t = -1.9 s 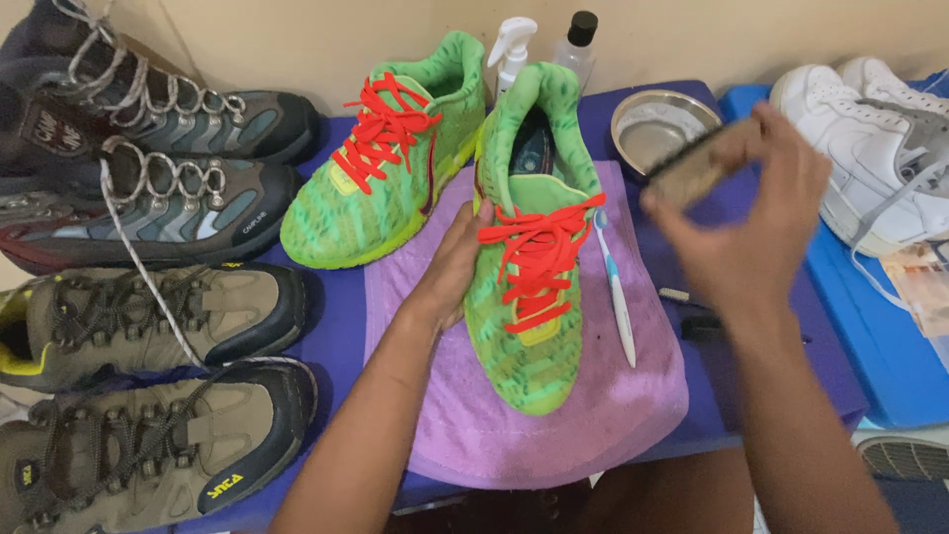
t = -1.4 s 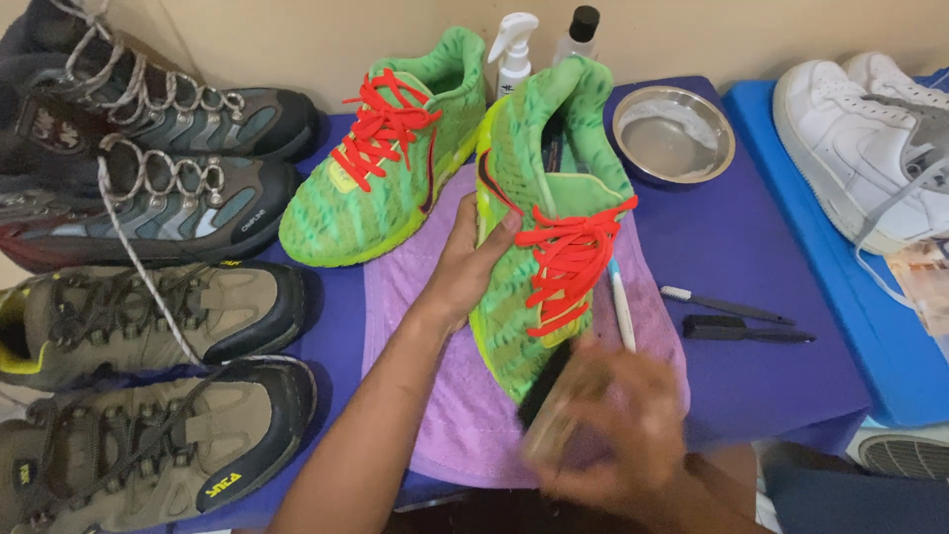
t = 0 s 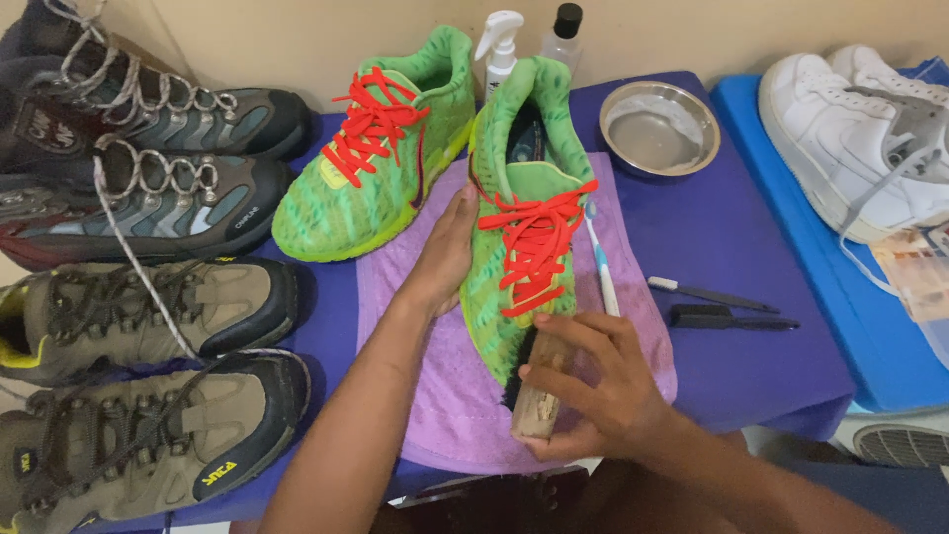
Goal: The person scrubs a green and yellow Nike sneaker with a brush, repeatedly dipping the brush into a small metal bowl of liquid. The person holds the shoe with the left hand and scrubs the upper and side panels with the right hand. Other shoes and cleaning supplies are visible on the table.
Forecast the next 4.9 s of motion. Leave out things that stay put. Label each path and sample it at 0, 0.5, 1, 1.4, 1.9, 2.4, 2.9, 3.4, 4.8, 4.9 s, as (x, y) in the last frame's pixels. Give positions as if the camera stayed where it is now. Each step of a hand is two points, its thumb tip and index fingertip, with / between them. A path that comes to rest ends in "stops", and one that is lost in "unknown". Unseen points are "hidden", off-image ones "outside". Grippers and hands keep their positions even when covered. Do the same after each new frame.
green Nike sneaker with red laces: (525, 230) (523, 207) (530, 219) (528, 218) (533, 219) (525, 231) (520, 233) (521, 227) (511, 225) (510, 229)
wooden shoe brush with black bristles: (538, 381) (513, 304) (499, 369) (491, 386) (517, 341) (562, 323) (544, 404) (551, 369) (534, 380) (528, 398)
left hand: (468, 188)/(474, 181) (467, 181)/(488, 190) (466, 188)/(481, 193) (472, 189)/(487, 181) (476, 183)/(491, 191) (456, 172)/(476, 180) (454, 177)/(474, 179) (454, 177)/(463, 176) (454, 184)/(453, 186) (453, 180)/(453, 181)
right hand: (517, 431)/(525, 373) (484, 343)/(491, 285) (484, 387)/(480, 363) (464, 435)/(475, 396) (489, 382)/(499, 365) (544, 350)/(560, 312) (511, 458)/(524, 412) (512, 383)/(533, 356) (502, 380)/(519, 371) (494, 417)/(506, 399)

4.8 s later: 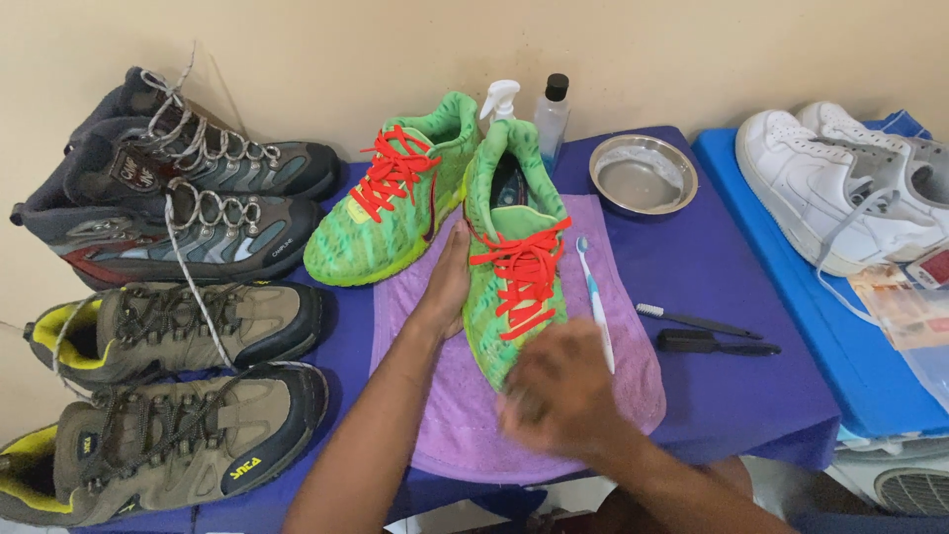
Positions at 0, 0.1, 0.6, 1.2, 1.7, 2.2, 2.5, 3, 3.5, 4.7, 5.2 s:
green Nike sneaker with red laces: (513, 260) (512, 263) (513, 266) (509, 264) (511, 253) (512, 252) (509, 251) (506, 251) (501, 246) (461, 236) (457, 236)
wooden shoe brush with black bristles: (529, 393) (524, 410) (550, 353) (520, 383) (535, 362) (537, 351) (557, 307) (542, 365) (499, 384) (550, 326) (540, 319)
left hand: (461, 222)/(462, 225) (461, 219)/(462, 221) (465, 218)/(488, 207) (458, 215)/(500, 216) (468, 225)/(511, 219) (478, 209)/(504, 231) (481, 207)/(509, 234) (472, 207)/(502, 227) (459, 209)/(495, 222) (427, 250)/(424, 220) (424, 255)/(428, 223)
right hand: (501, 393)/(516, 384) (493, 428)/(504, 409) (518, 360)/(532, 339) (490, 399)/(506, 380) (499, 374)/(517, 345) (498, 341)/(523, 335) (521, 304)/(544, 295) (501, 356)/(524, 346) (460, 408)/(478, 390) (514, 334)/(538, 322) (496, 305)/(518, 304)

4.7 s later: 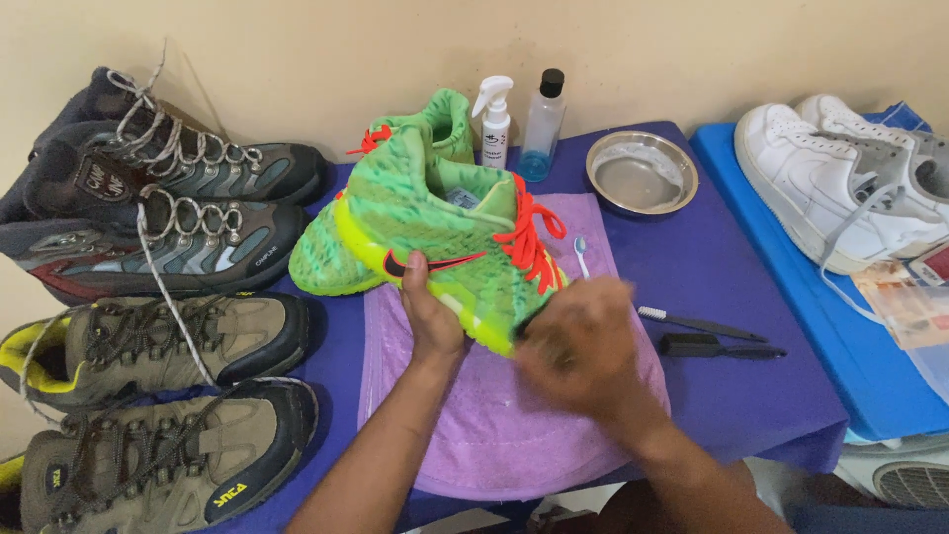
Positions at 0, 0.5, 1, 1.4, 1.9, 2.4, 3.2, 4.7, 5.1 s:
wooden shoe brush with black bristles: (549, 335) (538, 329) (520, 366) (536, 309) (539, 350) (534, 374) (541, 285) (581, 321) (585, 330)
left hand: (417, 256)/(413, 223) (414, 261)/(418, 226) (417, 259)/(419, 224) (421, 260)/(418, 226) (415, 256)/(419, 222) (413, 254)/(419, 219) (421, 246)/(426, 217) (419, 248)/(425, 219) (424, 246)/(387, 217)
right hand: (511, 344)/(535, 331) (491, 315)/(514, 313) (490, 361)/(506, 349) (485, 304)/(511, 302) (503, 348)/(524, 348) (515, 363)/(520, 365) (499, 277)/(522, 274) (569, 303)/(575, 312) (583, 314)/(581, 331)

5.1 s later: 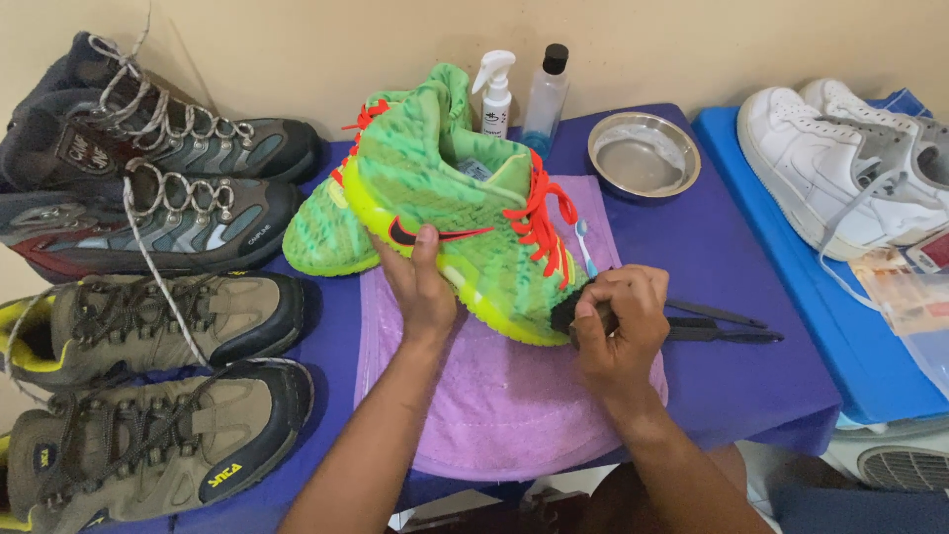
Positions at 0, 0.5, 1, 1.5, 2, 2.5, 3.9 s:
wooden shoe brush with black bristles: (587, 313) (582, 308) (574, 282) (551, 330) (564, 312) (546, 291) (544, 265)
left hand: (425, 225)/(388, 195) (458, 215)/(337, 192) (469, 224)/(377, 196) stops
right hand: (586, 297)/(583, 314) (584, 292)/(583, 305) (603, 248)/(581, 275) (553, 307)/(539, 325) (566, 295)/(559, 315) (523, 264)/(532, 272) (553, 215)/(548, 256)

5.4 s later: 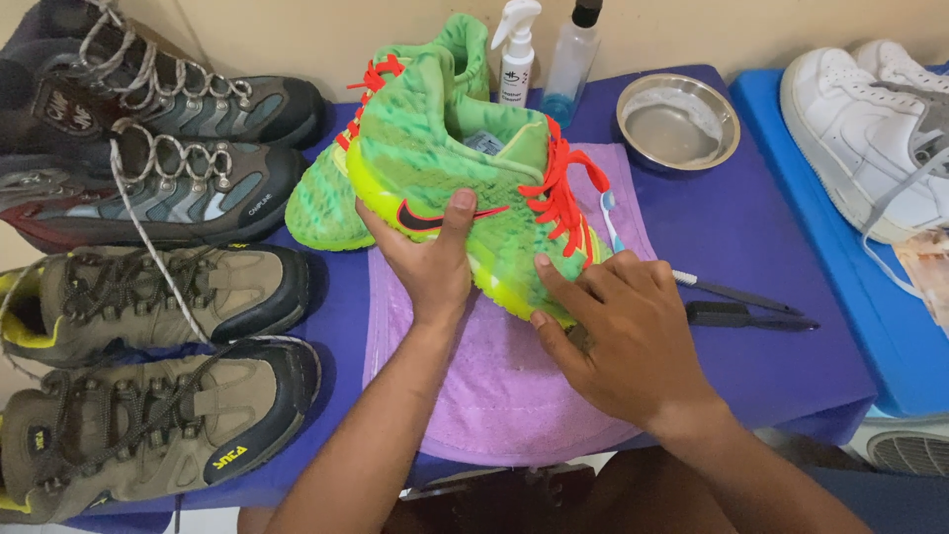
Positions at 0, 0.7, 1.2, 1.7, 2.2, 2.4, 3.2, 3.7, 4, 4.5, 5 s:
green Nike sneaker with red laces: (477, 197) (487, 204) (488, 201) (488, 202) (488, 202) (486, 202) (496, 201) (506, 241) (514, 247) (529, 247) (529, 232)
wooden shoe brush with black bristles: (584, 329) (663, 229) (681, 116) (695, 97) (706, 102) (719, 109) (658, 253) (625, 260) (607, 263) (615, 269) (619, 263)
left hand: (472, 198)/(385, 173) (458, 193)/(371, 177) (459, 190)/(374, 171) (459, 189)/(373, 171) (459, 191)/(375, 172) (458, 194)/(365, 185) (419, 194)/(386, 171) (451, 266)/(370, 225) (456, 275)/(379, 205) (500, 269)/(491, 238) (491, 203)/(485, 182)
right hand: (537, 315)/(538, 281) (692, 218)/(645, 208) (660, 122)/(682, 103) (680, 84)/(695, 85) (720, 74)/(717, 72) (694, 110)/(716, 90) (623, 266)/(666, 229) (601, 267)/(629, 237) (578, 270)/(604, 241) (585, 273)/(615, 245) (586, 271)/(622, 247)

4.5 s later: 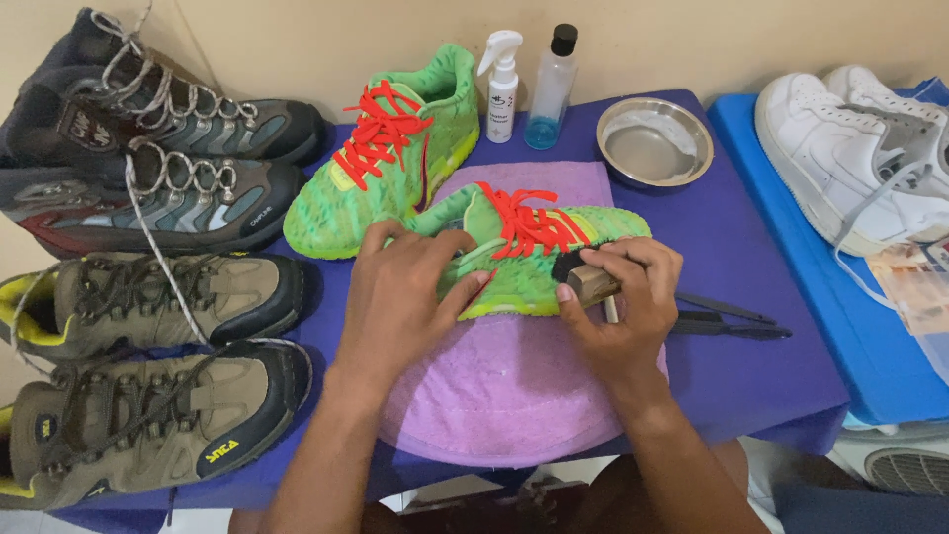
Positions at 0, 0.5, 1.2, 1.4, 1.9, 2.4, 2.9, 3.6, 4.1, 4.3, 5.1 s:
green Nike sneaker with red laces: (507, 255) (506, 241) (491, 241) stops
wooden shoe brush with black bristles: (587, 276) (591, 270) (545, 230) (493, 297) (530, 220) (491, 283) (490, 299) (486, 271) (512, 282) (575, 248) (489, 271)
left hand: (480, 276)/(471, 246) (471, 214)/(465, 195) (462, 208)/(462, 205) (464, 210)/(464, 208) (459, 207)/(456, 216) stops
right hand: (559, 279)/(587, 253) (560, 278)/(594, 255) (520, 232)/(530, 214) (467, 312)/(466, 283) (503, 217)/(521, 202) (450, 290)/(474, 271) (468, 304)/(482, 306) (451, 270)/(472, 276) (488, 279)/(494, 294) (594, 219)/(581, 239) (457, 261)/(481, 267)

